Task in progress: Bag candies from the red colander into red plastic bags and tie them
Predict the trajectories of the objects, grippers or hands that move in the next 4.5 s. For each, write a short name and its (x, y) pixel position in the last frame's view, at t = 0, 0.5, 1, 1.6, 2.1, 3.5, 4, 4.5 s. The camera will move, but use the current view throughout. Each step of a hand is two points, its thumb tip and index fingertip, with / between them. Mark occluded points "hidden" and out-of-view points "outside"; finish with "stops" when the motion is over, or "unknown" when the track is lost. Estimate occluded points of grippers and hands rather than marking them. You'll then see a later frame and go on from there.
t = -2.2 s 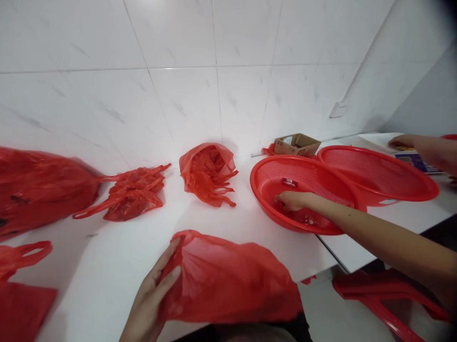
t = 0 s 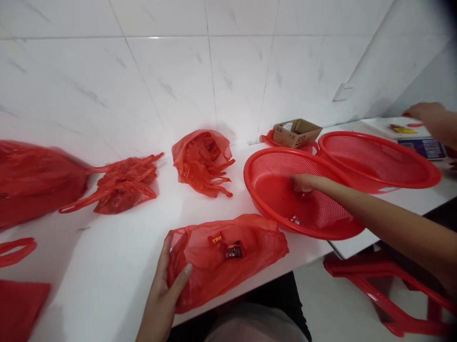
red plastic bag: (223, 261) (213, 271) (226, 260) (213, 267) (218, 264) (163, 316) (171, 270) (173, 279)
dark red and gold wrapped candies: (297, 186) (218, 240) (208, 243) (208, 243) (208, 243) hidden hidden hidden
red polka-dot candy: (295, 220) (295, 220) (270, 231) (220, 252) (211, 263) hidden hidden hidden
left hand: (187, 259)/(167, 235) (191, 259)/(173, 234) (189, 259)/(172, 234) (187, 258)/(169, 235) (188, 257)/(180, 234) (14, 287)/(27, 265) (188, 250)/(192, 195) (167, 201)/(184, 207)
right hand: (291, 187)/(290, 187) (223, 256)/(207, 254) unknown

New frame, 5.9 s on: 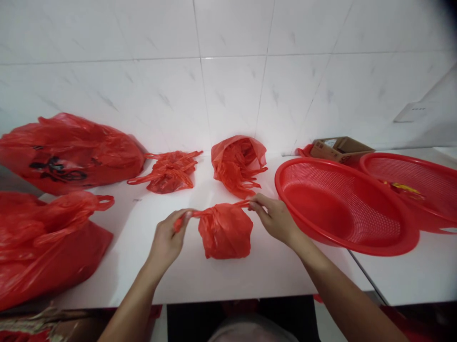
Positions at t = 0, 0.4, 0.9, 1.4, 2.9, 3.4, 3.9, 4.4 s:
red plastic bag: (226, 231) (226, 242) (232, 240) (233, 236) (223, 232) (231, 236) (170, 193) (164, 195)
left hand: (193, 216)/(200, 215) (203, 219)/(210, 220) (206, 221)/(207, 229) (224, 221)/(227, 218) (189, 201)/(190, 212) (234, 232)/(235, 227) (177, 190)/(175, 184) (223, 223)/(225, 214)
right hand: (252, 205)/(251, 212) (231, 225)/(235, 216) (255, 224)/(255, 224) (239, 224)/(238, 215) (248, 231)/(252, 241) (253, 228)/(253, 230) (254, 224)/(254, 229) (249, 211)/(247, 205)

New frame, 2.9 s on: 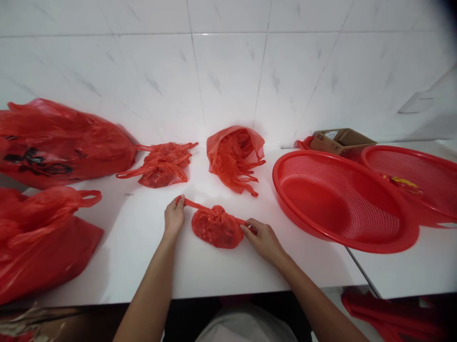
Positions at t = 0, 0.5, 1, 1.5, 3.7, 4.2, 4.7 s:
red plastic bag: (217, 228) (225, 232) (162, 188) (155, 190) stops
red plastic bag: hidden hidden hidden hidden (231, 234) (231, 256) (239, 275)
left hand: (183, 196)/(184, 207) (228, 227)/(230, 222) (169, 184)/(167, 178) (218, 218)/(220, 209) (199, 239)/(205, 237) (179, 250)/(194, 239) (183, 281)/(194, 249)
right hand: (243, 226)/(247, 236) (249, 223)/(248, 226) (249, 219)/(249, 224) (245, 206)/(242, 199) (239, 250)/(227, 243) (271, 280)/(242, 250) (313, 329)/(283, 296)

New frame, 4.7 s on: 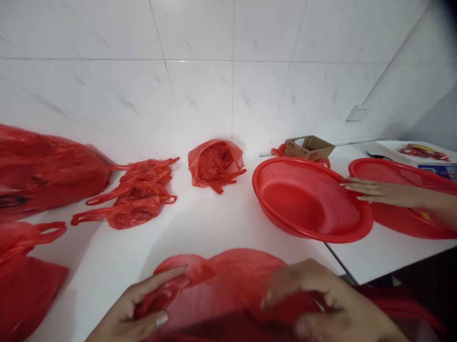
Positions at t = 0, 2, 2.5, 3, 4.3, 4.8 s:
red plastic bag: (225, 290) (227, 278) (230, 273) (234, 266) (246, 262) (246, 265)
red plastic colander: (406, 195) (362, 205) (344, 199) stops
yellow and red wrapped candies: hidden hidden hidden (317, 180) (248, 247) (248, 247)
left hand: (167, 309)/(179, 271) (173, 262)/(185, 251) unknown
right hand: (292, 327)/(264, 301) (309, 206)/(309, 199) unknown

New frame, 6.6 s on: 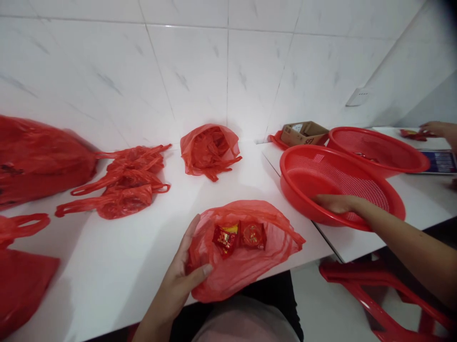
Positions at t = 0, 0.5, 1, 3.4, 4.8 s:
red plastic bag: (241, 249) (236, 250) (233, 254) (202, 222) (215, 234)
red plastic colander: (342, 186) (342, 186) (348, 194) (339, 183) (339, 183)
left hand: (211, 258)/(196, 217) (207, 259)/(192, 219) (203, 251)/(184, 220) unknown

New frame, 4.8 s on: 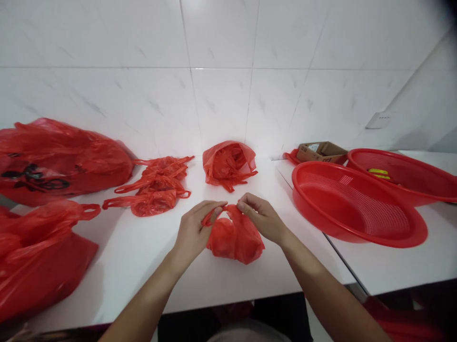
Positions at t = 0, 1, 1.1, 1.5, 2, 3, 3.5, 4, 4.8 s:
red plastic bag: (234, 236) (229, 245) (228, 247) (228, 248) (225, 245) (225, 245) (227, 243) (231, 213) (228, 199)
left hand: (216, 211)/(224, 205) (206, 235)/(209, 239) (202, 236)/(206, 240) (204, 236)/(207, 246) (206, 234)/(209, 241) (196, 230)/(194, 247) (198, 230)/(199, 229) (222, 205)/(221, 206) unknown
right hand: (239, 203)/(241, 213) (249, 234)/(242, 230) (251, 230)/(245, 229) (250, 233)/(248, 216) (237, 236)/(239, 221) (269, 215)/(268, 209) (267, 214)/(272, 202) (236, 201)/(237, 201) (233, 189)/(232, 190)

